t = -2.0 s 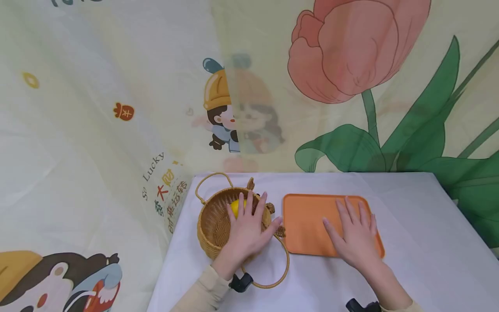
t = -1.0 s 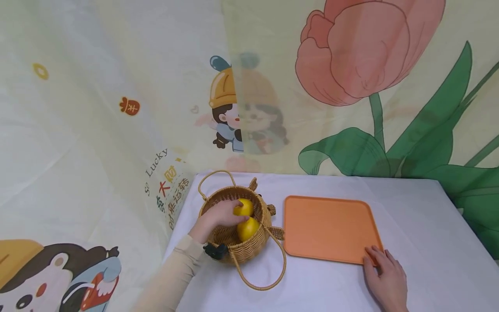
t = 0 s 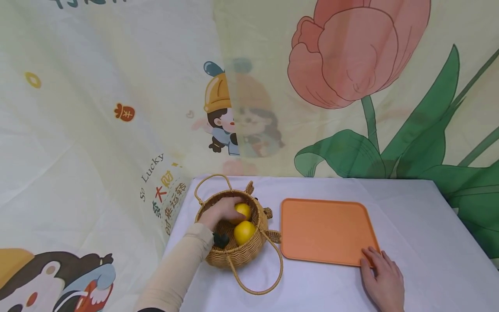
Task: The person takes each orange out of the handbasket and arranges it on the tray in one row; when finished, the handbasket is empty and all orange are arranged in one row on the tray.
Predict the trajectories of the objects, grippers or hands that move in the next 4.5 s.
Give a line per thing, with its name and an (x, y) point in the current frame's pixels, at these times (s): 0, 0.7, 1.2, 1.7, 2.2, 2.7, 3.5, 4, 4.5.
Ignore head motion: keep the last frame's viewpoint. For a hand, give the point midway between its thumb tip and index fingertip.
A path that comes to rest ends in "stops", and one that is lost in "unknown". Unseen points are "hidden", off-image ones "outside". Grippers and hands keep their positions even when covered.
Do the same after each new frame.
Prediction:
yellow orange: (241, 212) (239, 212) (239, 212) (238, 211) (238, 212) (238, 212) (237, 203) (289, 203) (332, 217)
left hand: (245, 210) (244, 208) (243, 211) (242, 208) (243, 211) (244, 212) (243, 202) (293, 198) (335, 211)

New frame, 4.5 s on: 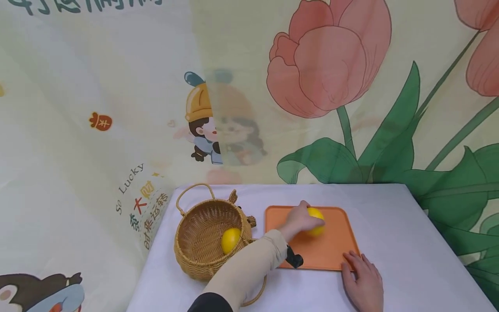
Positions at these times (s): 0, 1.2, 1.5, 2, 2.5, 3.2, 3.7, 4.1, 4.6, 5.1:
yellow orange: (313, 222) (313, 211) stops
left hand: (317, 216) (310, 202) (308, 200) (286, 189) (243, 194) (238, 191) (235, 199) (232, 224) (236, 236) (234, 240)

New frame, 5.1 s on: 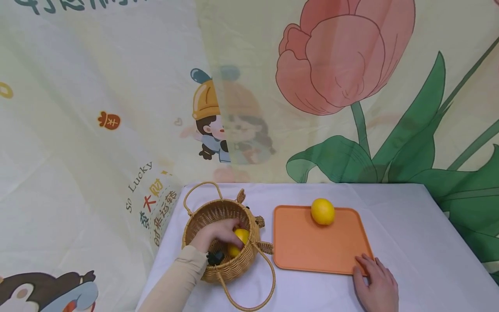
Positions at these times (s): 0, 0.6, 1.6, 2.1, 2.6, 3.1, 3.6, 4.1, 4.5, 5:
yellow orange: (239, 241) (239, 239) (239, 236) (237, 238) (237, 236) (238, 235) (240, 231) (233, 223) (252, 215) (288, 220)
left hand: (242, 240) (245, 239) (245, 233) (244, 240) (243, 238) (244, 236) (245, 231) (241, 221) (257, 211) (292, 213)

